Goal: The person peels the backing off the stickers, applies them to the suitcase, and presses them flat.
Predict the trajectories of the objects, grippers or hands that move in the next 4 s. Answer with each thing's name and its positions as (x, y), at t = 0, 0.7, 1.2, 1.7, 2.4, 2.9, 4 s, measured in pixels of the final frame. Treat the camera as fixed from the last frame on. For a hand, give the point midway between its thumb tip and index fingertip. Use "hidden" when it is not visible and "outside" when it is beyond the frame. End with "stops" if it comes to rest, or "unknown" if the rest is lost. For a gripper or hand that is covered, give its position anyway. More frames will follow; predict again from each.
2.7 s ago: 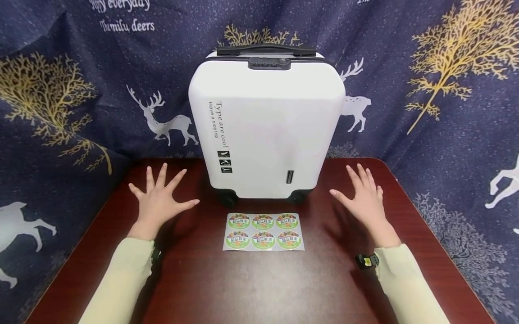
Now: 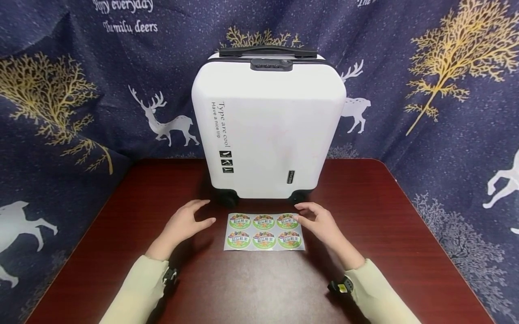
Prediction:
left hand: (209, 210) (218, 216) (224, 217) (228, 219) (229, 220) stops
right hand: (295, 213) (280, 213) (271, 213) (262, 216) (254, 217) (250, 220) (247, 221)

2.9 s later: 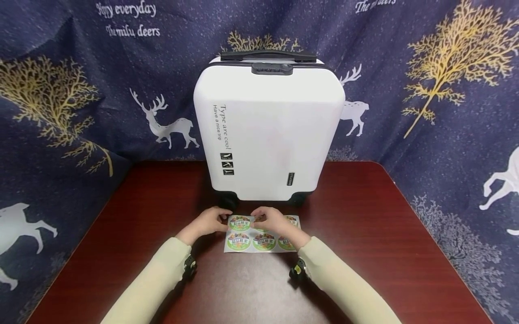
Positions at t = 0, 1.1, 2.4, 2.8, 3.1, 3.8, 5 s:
left hand: (229, 224) (231, 225) (240, 223) (240, 220) stops

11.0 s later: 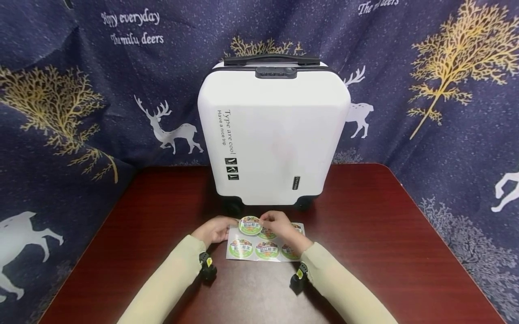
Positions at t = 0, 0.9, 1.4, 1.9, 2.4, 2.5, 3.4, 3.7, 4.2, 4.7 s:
round green fruit sticker: (251, 226) (253, 219) (255, 213) (255, 208) (254, 190) (254, 186) (249, 159) (249, 155) (250, 145) (248, 137)
right hand: (258, 223) (262, 218) (263, 212) (264, 205) (265, 187) (265, 183) (261, 156) (260, 151) (262, 142) (260, 133)

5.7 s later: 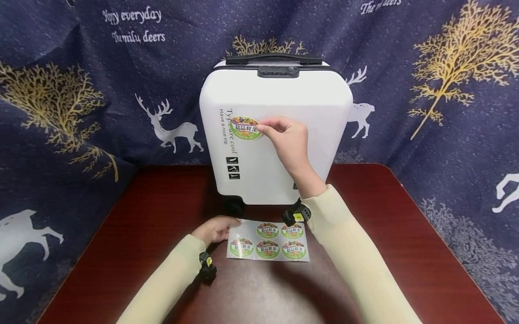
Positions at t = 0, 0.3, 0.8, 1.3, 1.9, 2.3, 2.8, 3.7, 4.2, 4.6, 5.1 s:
right hand: (257, 124) (255, 124) (255, 122) (255, 120) (254, 120) (254, 119) (254, 120) (255, 122) (253, 128) (258, 135) (262, 148)

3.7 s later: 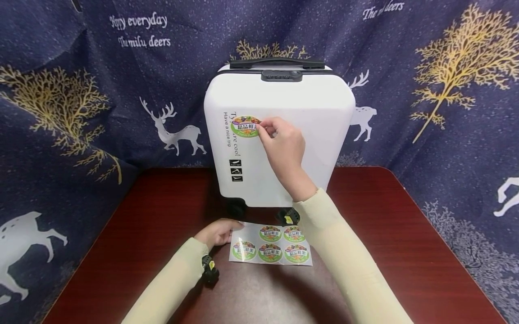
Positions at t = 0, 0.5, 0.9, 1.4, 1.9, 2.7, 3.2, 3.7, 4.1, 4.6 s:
right hand: (259, 125) (257, 131) (262, 138) (265, 151) (269, 161) (277, 190) (280, 208) (284, 219) (282, 224) (279, 226)

